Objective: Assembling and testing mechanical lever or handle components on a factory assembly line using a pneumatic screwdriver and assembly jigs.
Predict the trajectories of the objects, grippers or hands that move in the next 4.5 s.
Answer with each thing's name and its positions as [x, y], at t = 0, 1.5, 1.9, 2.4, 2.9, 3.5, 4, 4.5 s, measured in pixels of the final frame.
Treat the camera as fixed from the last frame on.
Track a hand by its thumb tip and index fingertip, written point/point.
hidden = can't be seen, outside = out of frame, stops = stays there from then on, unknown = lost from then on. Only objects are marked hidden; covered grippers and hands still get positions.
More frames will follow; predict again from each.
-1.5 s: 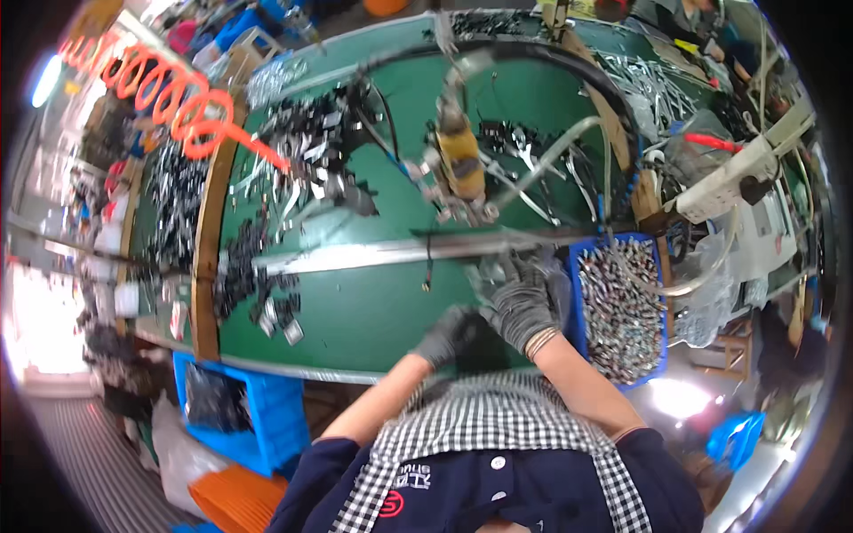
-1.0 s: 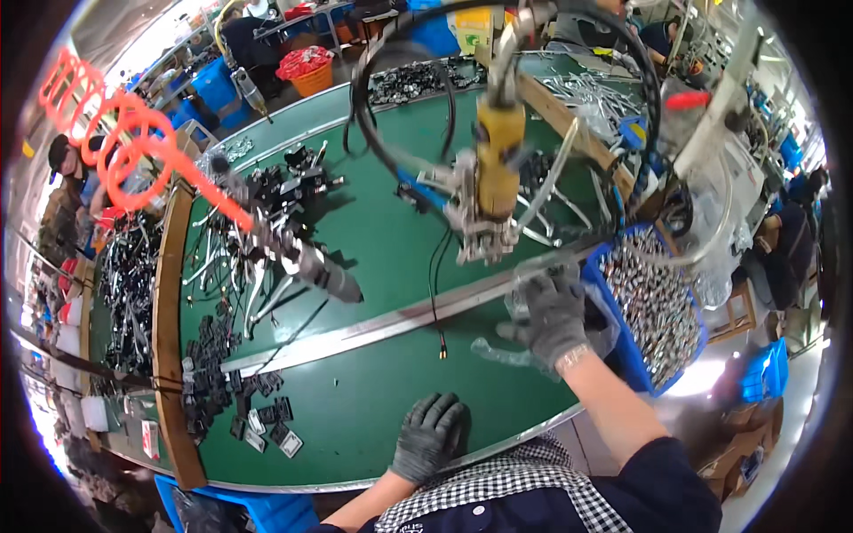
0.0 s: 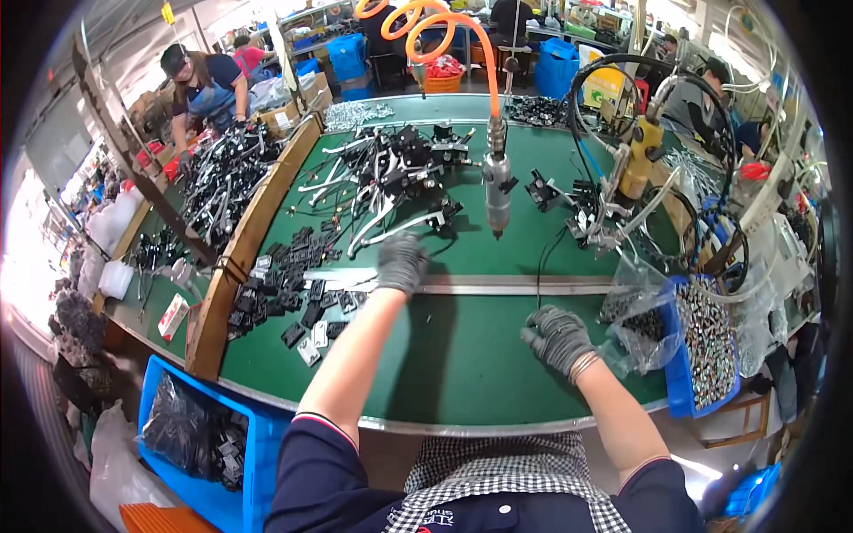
silver brake lever with black housing: [429, 217] [463, 334] [457, 330] [461, 331] [459, 332] [473, 315] stops
silver brake lever with black housing: [593, 229] [577, 236] [505, 250] [506, 214] [508, 224] [548, 341] [581, 360] [557, 353]
silver brake lever with black housing: [557, 195] [557, 195] [557, 195] [534, 200] [531, 220] [532, 332] [541, 343] [512, 343]
left hand: [420, 253]/[418, 238] [458, 353]/[459, 373] [468, 354]/[461, 360] [472, 356]/[465, 358] [471, 354]/[459, 346] [492, 344]/[486, 325] [545, 373]/[528, 359] [509, 376]/[502, 367]
right hand: [523, 334]/[531, 325] [584, 232]/[589, 227] [523, 261]/[522, 256] [529, 217]/[538, 206] [515, 243]/[527, 246] [517, 355]/[514, 365] [560, 377]/[554, 383] [548, 366]/[544, 381]

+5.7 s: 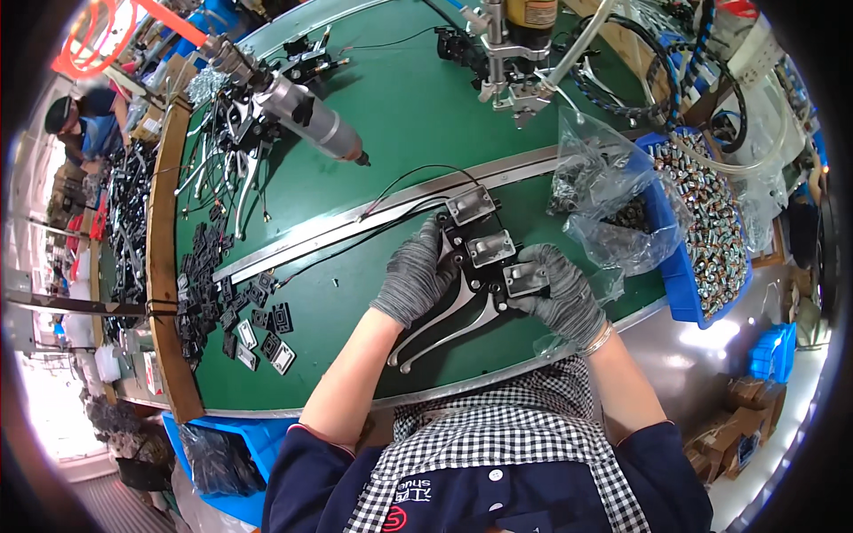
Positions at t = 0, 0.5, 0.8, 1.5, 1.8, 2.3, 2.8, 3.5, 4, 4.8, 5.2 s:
black rubber gasket: [281, 318] [281, 318] [281, 318] [303, 329] [344, 326] [340, 329] [344, 325] [342, 325] [345, 326] [342, 326] [352, 324]
black and silver reservoir cover: [283, 357] [283, 357] [283, 357] [281, 351] [332, 378] stops
black and silver reservoir cover: [247, 357] [247, 357] [247, 357] [257, 347] [300, 352] stops
pile of black gaskets and covers: [207, 282] [207, 282] [207, 282] [207, 282] [207, 282] [214, 287] [234, 307] [263, 297] [271, 317] stops
left hand: [450, 263]/[434, 217] [435, 294]/[429, 261] [358, 320]/[342, 299] [301, 335]/[288, 331] [241, 319]/[224, 315] [214, 307]/[199, 303] [226, 298]/[203, 292] [245, 255]/[238, 241] [248, 222]/[241, 216] [292, 266]/[288, 259] [316, 222]/[305, 210]
right hand: [510, 309]/[522, 258] [500, 306]/[517, 242] [391, 366]/[387, 337] [322, 328]/[305, 302] [369, 328]/[361, 302] [364, 325]/[359, 307] [368, 325]/[364, 306] [359, 329]/[362, 312] [361, 329]/[363, 310] [364, 324]/[359, 310] [376, 321]/[372, 307]

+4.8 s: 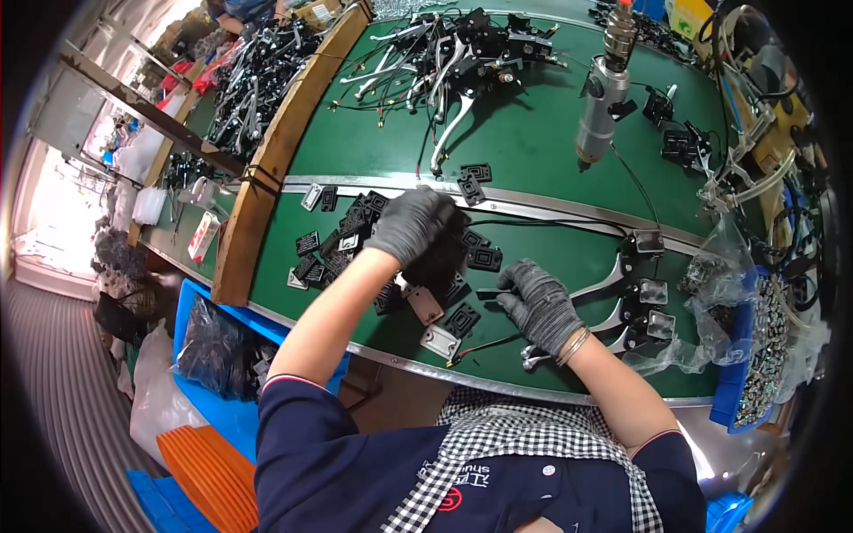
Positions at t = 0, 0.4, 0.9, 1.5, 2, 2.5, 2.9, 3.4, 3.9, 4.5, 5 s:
black rubber gasket: [490, 293] [517, 298] [549, 306] [532, 312] [541, 318] [551, 324] [560, 329] [538, 326] [560, 315] [664, 305] [665, 264]
black and silver reservoir cover: [440, 341] [440, 341] [440, 341] [440, 341] [440, 341] [440, 341] [440, 341] [445, 344] [498, 315] [645, 297] [647, 258]
left hand: [449, 212]/[445, 204] [487, 184]/[479, 168] [458, 214]/[451, 205] [439, 175]/[429, 185] [690, 271]/[698, 250] [695, 211]/[702, 204] [443, 311]/[436, 285] [432, 350]/[436, 326] [485, 318]/[497, 298] [633, 296]/[629, 280] [633, 260]/[631, 246]
right hand: [501, 300]/[504, 286] [525, 303]/[530, 289] [559, 312]/[562, 297] [538, 316]/[544, 301] [530, 341]/[533, 329] [554, 358]/[556, 337] [564, 328]/[568, 315] [554, 322]/[558, 308] [574, 315]/[567, 297] [660, 296]/[656, 283] [665, 254]/[662, 245]

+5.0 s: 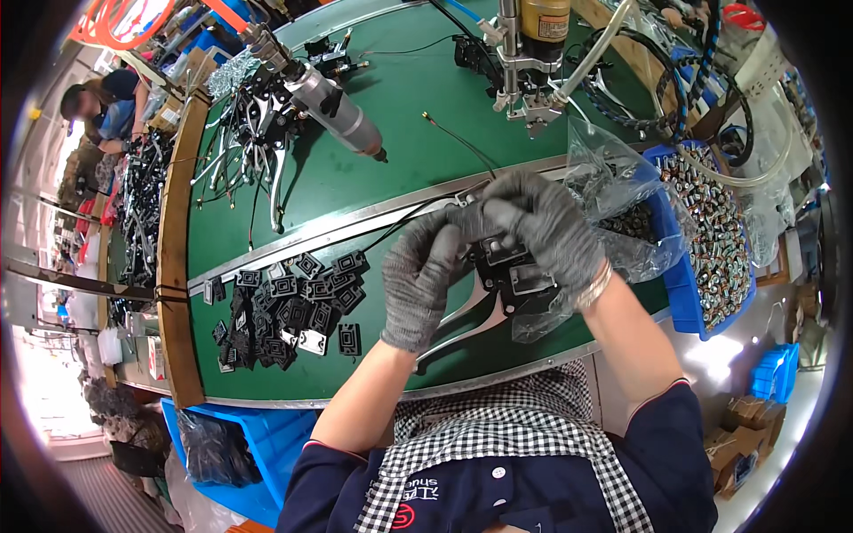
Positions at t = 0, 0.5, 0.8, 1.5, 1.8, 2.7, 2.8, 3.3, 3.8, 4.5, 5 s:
black rubber gasket: [471, 224] [483, 199] hidden hidden hidden hidden hidden hidden hidden hidden hidden
black and silver reservoir cover: [471, 220] [482, 196] [466, 198] [481, 197] stops
black and silver reservoir cover: [313, 342] [313, 342] [313, 342] [323, 335] [325, 338] [351, 290] [368, 283] [387, 295] [388, 270] [416, 294] [517, 215]
black rubber gasket: [348, 298] [348, 298] [348, 298] [357, 303] [358, 304] [367, 296] [372, 292] [380, 282] [384, 277] hidden hidden
left hand: [451, 231]/[453, 215] [466, 203]/[465, 187] [453, 222]/[436, 195] [331, 344]/[307, 325] [323, 351]/[313, 326] [367, 311]/[355, 302] [382, 307]/[366, 300] [382, 305]/[370, 269] [381, 285]/[379, 264] [391, 292]/[409, 270] [453, 272]/[445, 248]
right hand: [491, 205]/[491, 195] [488, 186]/[493, 180] [469, 174]/[476, 154] [376, 304]/[369, 289] [374, 303]/[361, 282] [388, 277]/[387, 270] [391, 279]/[396, 269] [397, 277]/[398, 263] [400, 284]/[401, 258] [442, 313]/[422, 300] [517, 224]/[523, 212]

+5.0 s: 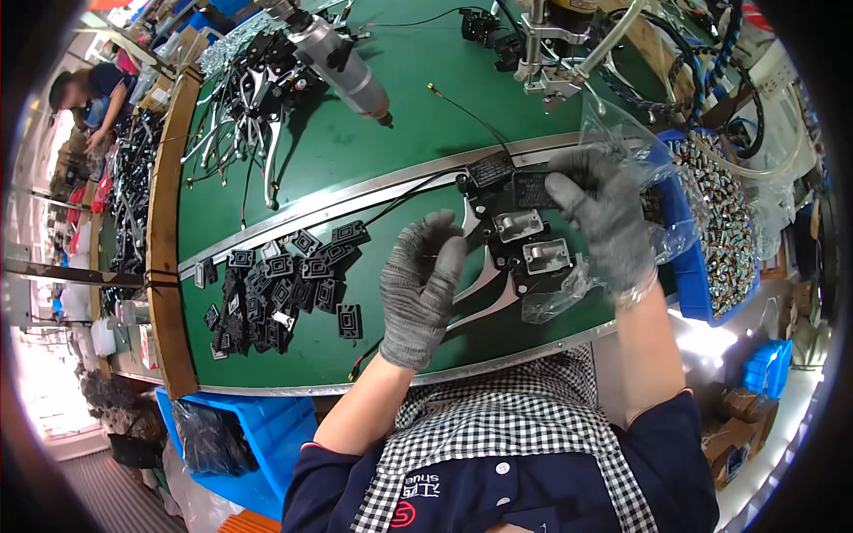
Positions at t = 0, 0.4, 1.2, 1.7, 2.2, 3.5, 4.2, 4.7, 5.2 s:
black and silver reservoir cover: [536, 189] [516, 224] stops
black and silver reservoir cover: [284, 320] [284, 320] [288, 315] [270, 300] [253, 284] [430, 250] [561, 241] [545, 259] [550, 257]
black rubber gasket: [349, 321] [349, 321] [356, 322] [358, 309] [346, 283] [437, 256] hidden hidden hidden
left hand: [465, 248]/[456, 222] [492, 258]/[479, 232] [311, 326]/[275, 310] [294, 313]/[278, 307] [232, 285]/[236, 286] [415, 269]/[411, 247] [497, 288]/[486, 256] [522, 303]/[503, 261] [533, 304]/[509, 258]
right hand: [535, 199]/[540, 187] [524, 218]/[529, 209] [374, 325]/[354, 299] [371, 315]/[362, 294] [355, 284]/[349, 267] [446, 261]/[447, 229] [575, 231]/[575, 223] [557, 251]/[565, 231] outside

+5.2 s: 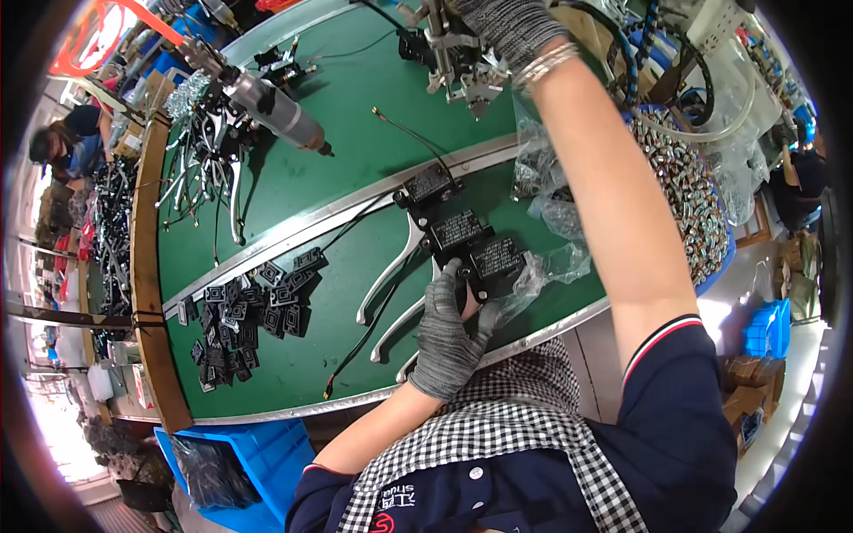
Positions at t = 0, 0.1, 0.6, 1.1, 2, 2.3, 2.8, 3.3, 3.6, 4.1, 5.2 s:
silver brake lever with black housing: [471, 296] [472, 298] [484, 301] [490, 295] [489, 292] [490, 293] [493, 291] [489, 300] stops
yellow pneumatic screwdriver: [460, 16] [448, 2] [566, 125] [578, 149] [573, 128] [546, 149] [529, 189] [552, 66] [447, 72] [466, 95] [435, 104]
black and silver reservoir cover: [456, 229] [456, 229] [456, 229] [456, 229] [456, 229] [456, 229] [456, 229] [456, 229] [460, 230] [473, 236] [471, 238]
black and silver reservoir cover: [496, 257] [496, 257] [507, 262] [514, 264] stops
left hand: [488, 306]/[455, 265] [493, 310]/[456, 267] [523, 296]/[480, 248] [520, 285]/[497, 248] [525, 284]/[500, 251] [521, 282]/[506, 252] [525, 286]/[503, 251] [466, 274]/[421, 241] [475, 248]/[439, 216] [484, 256]/[461, 223] [484, 260]/[467, 228]
right hand: outside outside [569, 71]/[529, 46] [572, 99]/[534, 75] [568, 103]/[540, 84] [553, 109]/[522, 88] [557, 136]/[528, 102] [555, 6]/[514, 5] outside [477, 17]/[443, 29] [465, 42]/[432, 42]

